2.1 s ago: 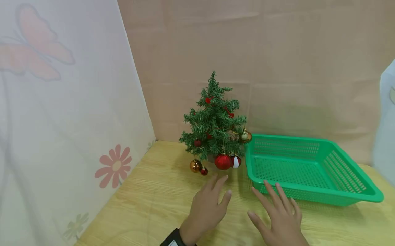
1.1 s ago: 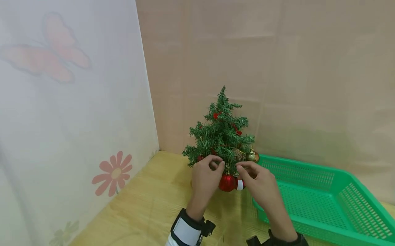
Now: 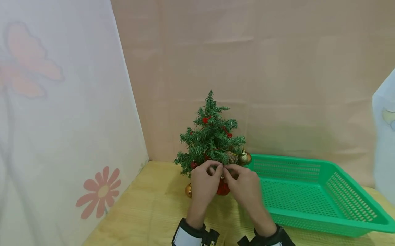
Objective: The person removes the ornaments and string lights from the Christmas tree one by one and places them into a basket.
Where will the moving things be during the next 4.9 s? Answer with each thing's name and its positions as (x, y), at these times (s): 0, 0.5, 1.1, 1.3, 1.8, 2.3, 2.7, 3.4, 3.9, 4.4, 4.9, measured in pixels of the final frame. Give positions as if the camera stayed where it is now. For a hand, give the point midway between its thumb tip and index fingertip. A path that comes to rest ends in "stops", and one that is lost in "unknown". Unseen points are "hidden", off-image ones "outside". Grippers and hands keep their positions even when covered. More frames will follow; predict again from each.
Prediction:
large red ribbed bauble: (223, 188) (225, 187) (228, 184) (228, 184) (232, 186) (236, 189) (246, 190) (264, 186) stops
left hand: (226, 168) (228, 166) (229, 163) (230, 164) (233, 166) (237, 169) (236, 169) (234, 170) (231, 169) stops
right hand: (226, 172) (230, 169) (232, 164) (233, 165) (234, 166) (240, 165) (248, 163) (267, 160) stops

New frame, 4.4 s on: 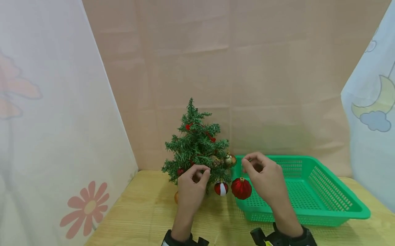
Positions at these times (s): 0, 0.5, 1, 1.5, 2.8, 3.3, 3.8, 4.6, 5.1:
large red ribbed bauble: (241, 189) (243, 187) (248, 187) (250, 189) (249, 200) (250, 201) (250, 202) (250, 204) (246, 202)
right hand: (246, 163) (248, 162) (251, 163) (254, 168) (252, 183) (253, 186) (253, 188) (251, 193) (252, 193)

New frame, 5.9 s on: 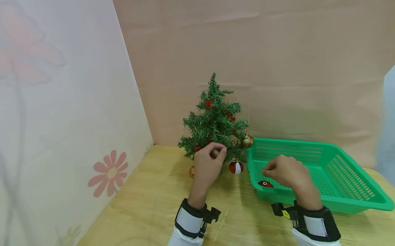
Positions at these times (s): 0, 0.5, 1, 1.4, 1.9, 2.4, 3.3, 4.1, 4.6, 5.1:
pine cone ornament: (233, 141) (233, 141) (233, 141) (233, 141) (236, 141) (237, 139) (245, 146) (246, 158) (252, 168) (254, 170)
left hand: (230, 150) (230, 150) (231, 151) (231, 152) (231, 153) (229, 152) (245, 153) (252, 160) (258, 171) (259, 173)
right hand: (267, 177) (264, 174) (244, 155) (239, 142) (236, 142) (240, 140) (252, 147) (258, 153) (258, 159) (261, 159)

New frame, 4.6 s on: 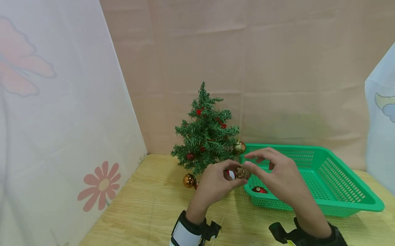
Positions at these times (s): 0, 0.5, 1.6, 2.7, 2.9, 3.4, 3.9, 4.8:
pine cone ornament: (243, 173) (244, 175) (254, 177) (256, 183) (255, 184) (255, 187) (256, 189) (257, 191)
left hand: (249, 176) (250, 178) (250, 182) (214, 163) (209, 160) (200, 157) (196, 156) (193, 155)
right hand: (248, 164) (250, 164) (258, 161) (260, 173) (259, 175) (258, 179) (258, 182) (257, 185)

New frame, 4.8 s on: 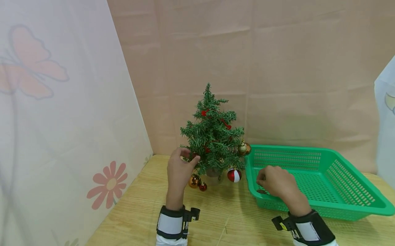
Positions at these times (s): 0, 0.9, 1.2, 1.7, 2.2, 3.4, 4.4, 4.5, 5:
small dark red bauble: (193, 156) (193, 156) (191, 153) (187, 149) (183, 147) (177, 144) (215, 153) (218, 154) (228, 162)
left hand: (198, 156) (198, 155) (196, 152) (190, 149) (186, 146) (180, 143) (220, 153) (223, 155) (233, 163)
right hand: (262, 186) (261, 183) (261, 183) (261, 182) (261, 182) (261, 180) (245, 170) (245, 169) (242, 170)

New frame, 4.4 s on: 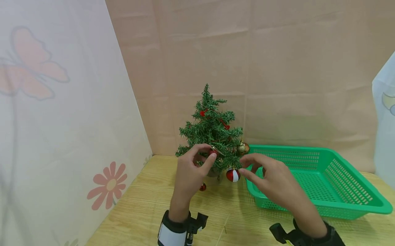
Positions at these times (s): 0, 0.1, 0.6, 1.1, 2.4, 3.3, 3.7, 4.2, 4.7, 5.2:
small dark red bauble: (213, 152) (216, 154) (226, 162) (225, 161) (239, 174) (250, 183) (253, 180) stops
left hand: (218, 153) (221, 155) (231, 163) (231, 164) (244, 178) (245, 178) (226, 166) (206, 159) (198, 161) (198, 170)
right hand: (243, 170) (243, 168) (240, 169) (239, 173) (252, 164) (254, 164) (258, 167) (258, 170) (261, 170) (262, 169)

